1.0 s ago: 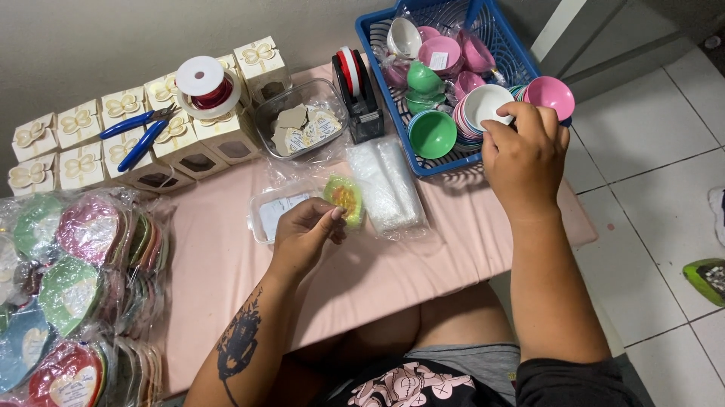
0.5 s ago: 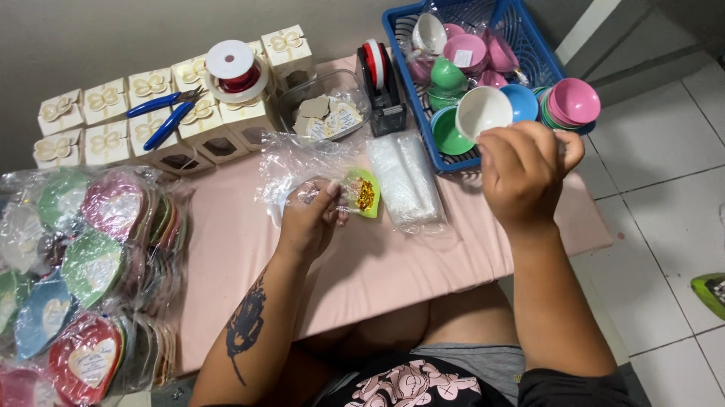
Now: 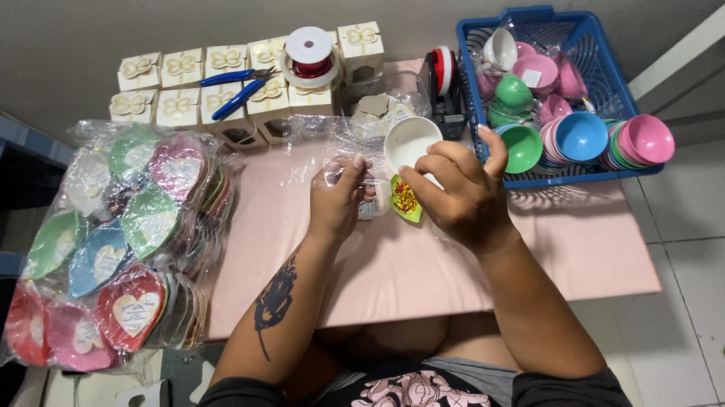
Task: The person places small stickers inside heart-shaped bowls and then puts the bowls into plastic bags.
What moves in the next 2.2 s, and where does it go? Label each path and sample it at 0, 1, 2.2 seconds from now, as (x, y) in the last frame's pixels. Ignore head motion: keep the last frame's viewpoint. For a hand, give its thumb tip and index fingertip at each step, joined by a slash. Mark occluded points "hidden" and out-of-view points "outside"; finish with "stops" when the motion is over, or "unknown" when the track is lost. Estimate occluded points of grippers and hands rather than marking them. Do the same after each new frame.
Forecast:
small white plastic bowl: (412, 144) (388, 160) (340, 176)
clear plastic bag: (332, 149) (382, 166) (352, 180)
left hand: (361, 157)/(364, 167) (394, 179)/(379, 140) (341, 177)/(339, 146)
right hand: (412, 167)/(406, 174) (404, 164)/(403, 158) (380, 169)/(379, 168)

